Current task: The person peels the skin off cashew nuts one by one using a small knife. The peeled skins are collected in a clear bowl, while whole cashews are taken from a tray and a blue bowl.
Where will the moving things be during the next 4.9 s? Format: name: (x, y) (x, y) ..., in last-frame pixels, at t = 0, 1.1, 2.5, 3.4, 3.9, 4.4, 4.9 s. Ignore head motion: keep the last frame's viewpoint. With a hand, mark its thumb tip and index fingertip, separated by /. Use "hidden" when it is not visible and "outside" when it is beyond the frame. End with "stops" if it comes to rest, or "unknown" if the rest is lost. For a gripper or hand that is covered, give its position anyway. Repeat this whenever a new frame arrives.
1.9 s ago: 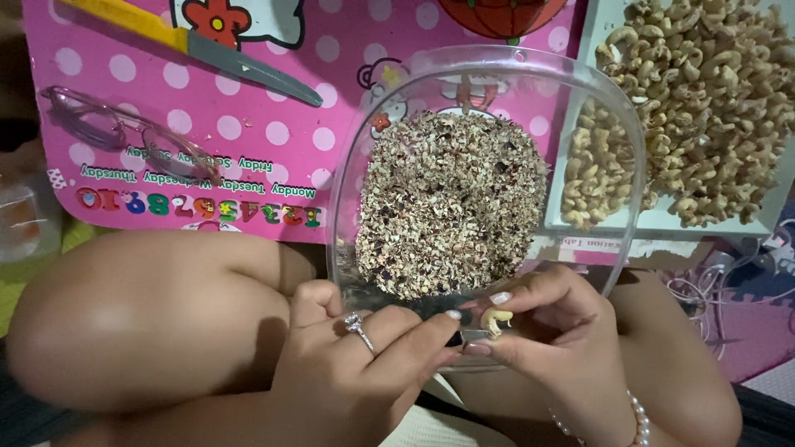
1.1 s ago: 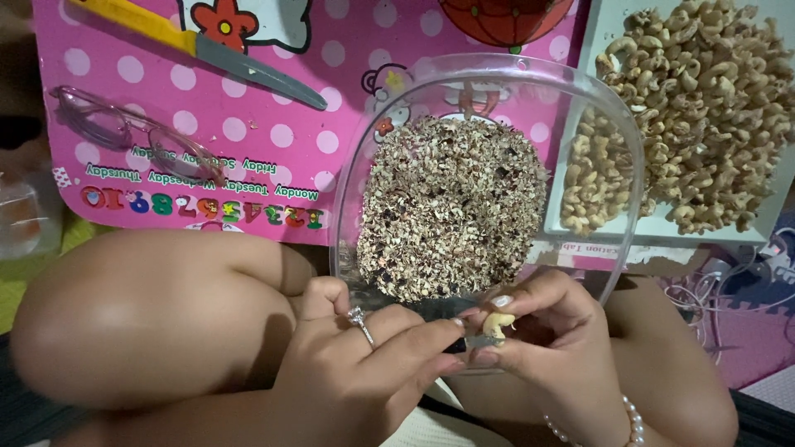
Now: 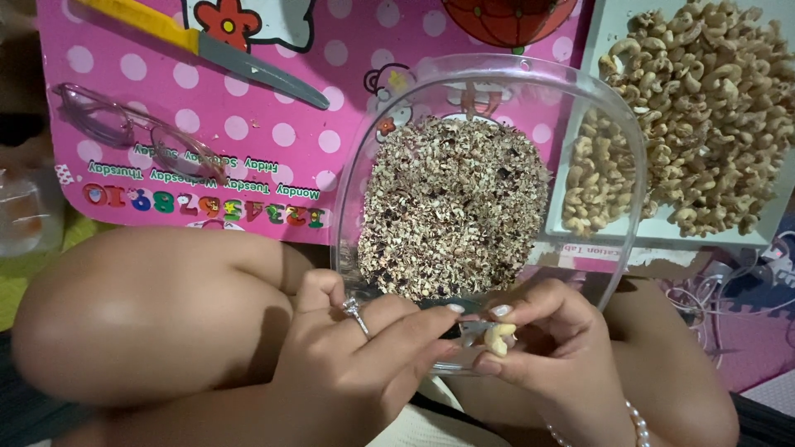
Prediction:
small black-handled knife: (452, 332) (449, 307) (349, 45) (458, 367) (448, 353) stops
cashew nut: (498, 338) (522, 313) hidden hidden hidden hidden hidden
cashew nut: hidden hidden hidden (547, 357) (511, 385) (499, 378) (513, 362)
left hand: (454, 332)/(452, 313) (524, 335)/(504, 277) outside (569, 398)/(513, 381) (530, 379)/(473, 423) (540, 366)/(469, 382) (543, 387)/(481, 373)
right hand: (482, 364)/(511, 327) (514, 335)/(528, 311) (704, 208)/(679, 212) (576, 355)/(533, 338) (513, 408)/(518, 369) (489, 411)/(515, 362) (482, 425)/(514, 376)

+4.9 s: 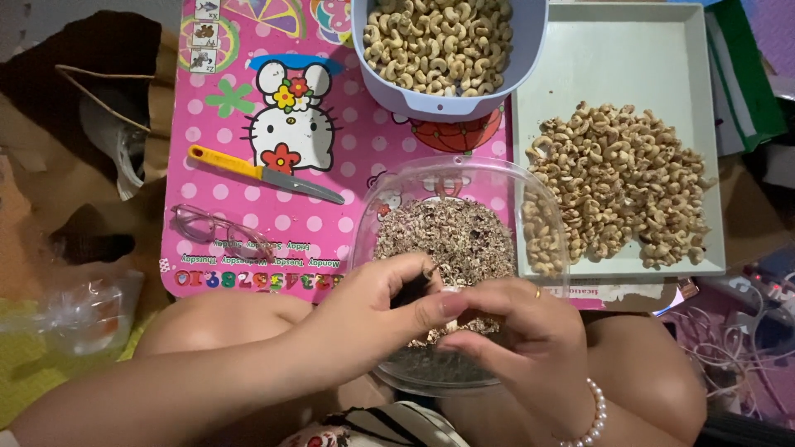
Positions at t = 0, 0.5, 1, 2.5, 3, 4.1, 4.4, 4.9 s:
small black-handled knife: (410, 291) (442, 326) (437, 323) (448, 304) hidden (429, 290) (376, 224) (388, 233)
cashew nut: (450, 296) (472, 320) (470, 323) (481, 304) (485, 294) (460, 321) hidden hidden
left hand: (461, 298)/(435, 309) (442, 333)/(446, 312) (435, 329)/(435, 314) (421, 292)/(438, 288) (433, 279)/(424, 296) (456, 313)/(441, 324) (424, 164)/(443, 165) (436, 214)/(453, 223)
right hand: (440, 343)/(452, 306) (456, 353)/(476, 305) (453, 355)/(476, 308) (472, 330)/(483, 288) (477, 319)/(487, 279) (689, 246)/(701, 235) (664, 257)/(659, 254) (673, 244)/(677, 245)

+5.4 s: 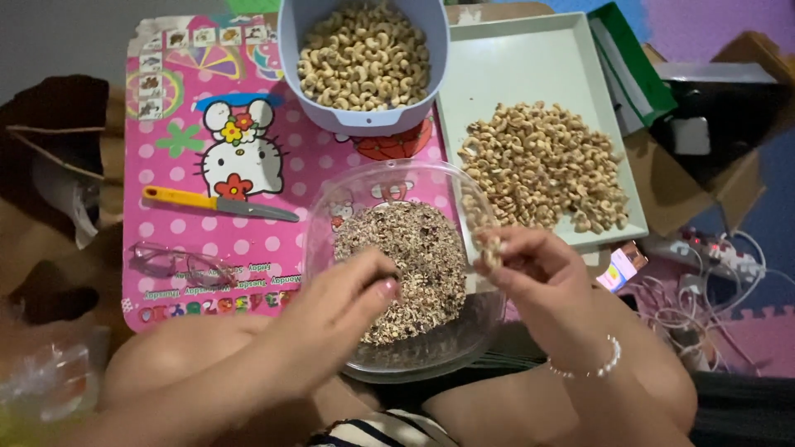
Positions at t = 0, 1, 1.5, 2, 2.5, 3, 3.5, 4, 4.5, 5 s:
small black-handled knife: (345, 253) (392, 319) (394, 309) (389, 295) (393, 306) (388, 296) (391, 301) (394, 306) (390, 296) (392, 290)
cashew nut: (491, 252) (426, 308) (423, 302) (425, 298) (420, 299) (425, 298) (422, 296) (425, 297) stops
left hand: (395, 282)/(391, 299) (385, 327)/(394, 308) (385, 321)/(392, 297) (366, 290)/(384, 278) (388, 317)/(393, 300) (382, 299)/(385, 278) (385, 306)/(386, 289) (389, 313)/(388, 297) (377, 292)/(383, 278) (375, 290)/(384, 275)
right hand: (488, 276)/(498, 260) (425, 330)/(429, 292) (416, 325)/(422, 279) (423, 318)/(422, 275) (419, 321)/(416, 277) (424, 316)/(424, 274) (422, 320)/(421, 276) (423, 317)/(421, 275) (418, 319)/(425, 278) (420, 309)/(431, 277)

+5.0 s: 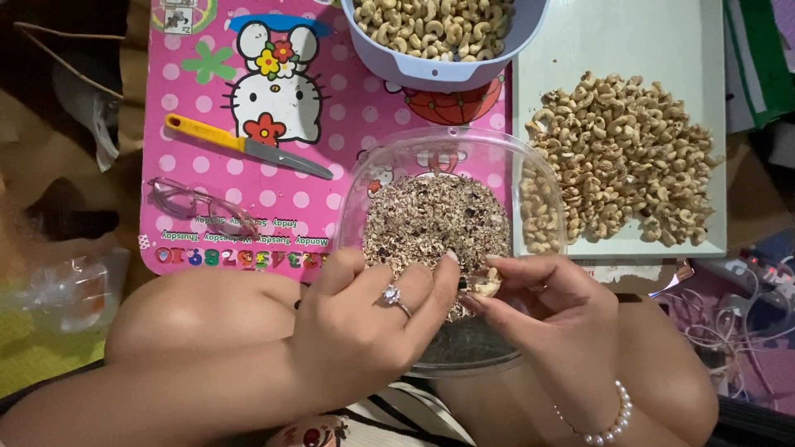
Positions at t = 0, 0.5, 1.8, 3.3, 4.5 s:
small black-handled knife: (462, 284) (456, 289) (441, 290) (456, 307) (447, 285)
left hand: (443, 281)/(452, 263) (448, 288)/(453, 264) (443, 298)/(430, 274) (455, 312)/(439, 295) (442, 287)/(428, 279)
right hand: (474, 300)/(492, 266) (471, 310)/(488, 266) (484, 305)/(481, 272) (486, 322)/(510, 281) (485, 304)/(529, 292)

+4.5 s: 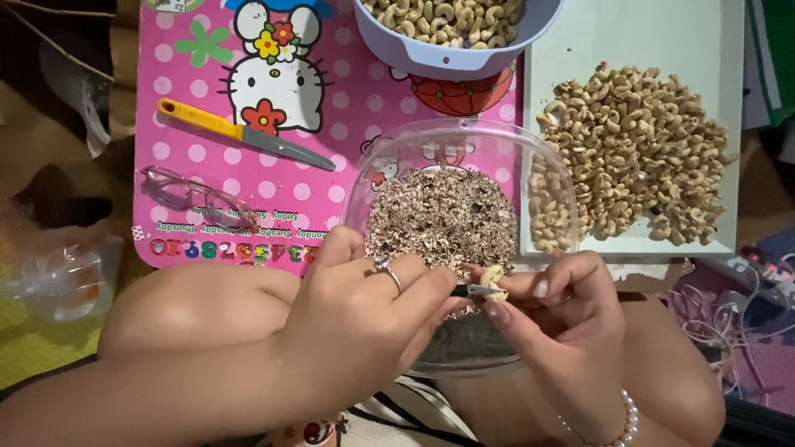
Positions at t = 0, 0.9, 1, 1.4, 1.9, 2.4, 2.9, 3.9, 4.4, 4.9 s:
small black-handled knife: (460, 291) (458, 291) (460, 290) (459, 290) (443, 261) (421, 288) (439, 292) (459, 229) (462, 280) (488, 315)
cashew nut: (492, 282) (491, 292) (492, 291) (490, 296) (468, 303) (464, 311) hidden hidden hidden hidden
cashew nut: hidden hidden hidden hidden hidden hidden hidden hidden (633, 300) (544, 316)
left hand: (454, 293)/(439, 284) (458, 295)/(442, 280) (456, 293)/(443, 278) (455, 295)/(447, 273) (437, 253)/(417, 264) (471, 293)/(445, 295) (464, 314)/(442, 314) (507, 245)/(522, 240) (522, 294)/(497, 277) (493, 332)/(495, 318)
right hand: (496, 308)/(543, 297) (494, 317)/(547, 320) (494, 318)/(548, 321) (487, 321)/(537, 329) (464, 330)/(509, 347) (462, 317)/(478, 300) (730, 219)/(746, 216) (742, 172)/(752, 181) (655, 303)/(649, 289) (535, 345)/(553, 307)

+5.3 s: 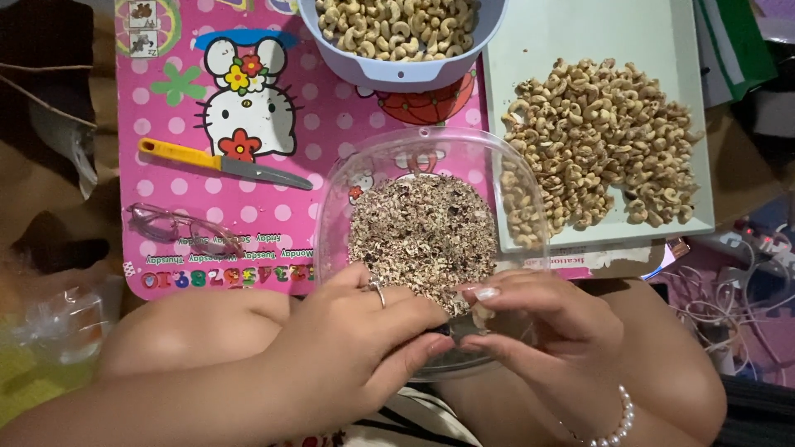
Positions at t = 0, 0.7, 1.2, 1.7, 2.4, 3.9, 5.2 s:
small black-handled knife: (440, 329) (434, 340) (432, 323) (432, 310) (431, 317) (436, 304) (433, 305)
cashew nut: (481, 314) (476, 327) (468, 318) (463, 308) (468, 307) (465, 306) hidden
left hand: (443, 343)/(443, 326) (436, 357)/(440, 349) (432, 337)/(429, 324) (425, 318)/(433, 299) (433, 332)/(426, 313) (428, 304)/(428, 281) (438, 314)/(427, 277)
right hand: (465, 340)/(482, 300) (455, 348)/(478, 309) (446, 327)/(462, 292) (446, 316)/(461, 285) (445, 328)/(461, 286) (451, 326)/(462, 280) (452, 305)/(456, 274)

